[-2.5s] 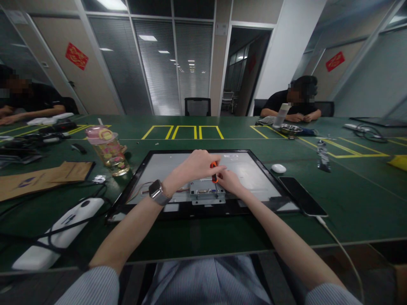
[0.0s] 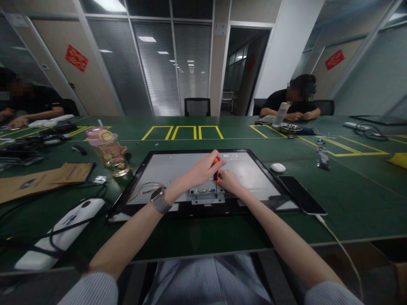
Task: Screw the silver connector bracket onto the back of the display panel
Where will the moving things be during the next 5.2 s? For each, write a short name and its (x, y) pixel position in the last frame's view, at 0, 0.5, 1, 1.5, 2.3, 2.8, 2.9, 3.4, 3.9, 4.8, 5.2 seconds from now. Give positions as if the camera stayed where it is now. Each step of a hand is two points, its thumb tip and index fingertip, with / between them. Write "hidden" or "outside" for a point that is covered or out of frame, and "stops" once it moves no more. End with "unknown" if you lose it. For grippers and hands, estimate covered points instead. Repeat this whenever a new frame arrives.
orange and black screwdriver: (216, 175) (207, 174) (204, 178) (202, 178) (204, 178) (204, 177) (204, 177) (204, 179) (203, 176) (200, 172) (189, 172)
left hand: (221, 162)/(221, 166) (204, 167)/(210, 163) (200, 172)/(204, 166) (201, 172)/(203, 166) (199, 173)/(207, 165) (200, 173)/(206, 161) (202, 174)/(206, 163) (204, 175)/(206, 165) (201, 173)/(205, 161) (197, 169)/(195, 156) (192, 167)/(186, 155)

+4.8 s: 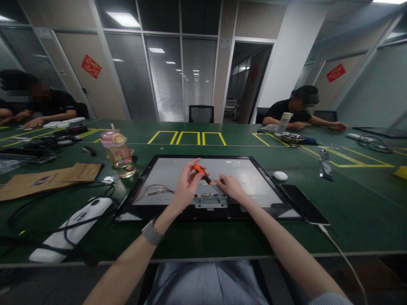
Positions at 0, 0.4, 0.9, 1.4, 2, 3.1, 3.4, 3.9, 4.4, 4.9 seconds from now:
orange and black screwdriver: (205, 176) (194, 176) (198, 178) stops
left hand: (202, 173)/(201, 161) (198, 171)/(192, 160) (201, 174)/(197, 163) (198, 171)/(202, 167) (192, 167)/(200, 166) (195, 168)/(201, 161) (198, 170)/(200, 166) stops

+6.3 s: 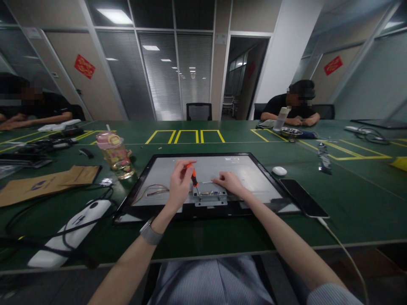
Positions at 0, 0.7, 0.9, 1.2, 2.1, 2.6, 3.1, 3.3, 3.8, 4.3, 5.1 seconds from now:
orange and black screwdriver: (193, 178) (195, 179) (196, 179) (198, 177) (198, 177) (202, 175) (205, 179) (207, 179) (214, 182) (206, 178) (208, 178)
left hand: (192, 167)/(196, 163) (192, 167)/(198, 164) (195, 168)/(200, 162) (203, 174)/(204, 163) (203, 173)/(202, 163) (199, 170)/(196, 164) (204, 175)/(201, 168) (206, 175)/(205, 168) (219, 174)/(221, 173) (205, 171)/(207, 165) (204, 171)/(208, 166)

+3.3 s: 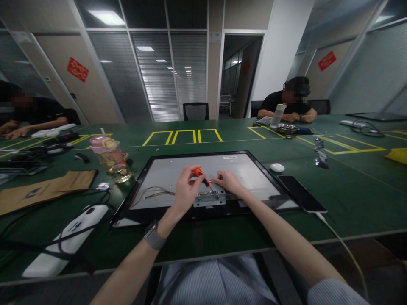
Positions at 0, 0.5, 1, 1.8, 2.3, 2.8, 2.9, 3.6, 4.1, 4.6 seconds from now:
orange and black screwdriver: (204, 180) (212, 182) (204, 178) stops
left hand: (204, 176)/(202, 168) (216, 174)/(218, 173) (202, 172)/(204, 165) stops

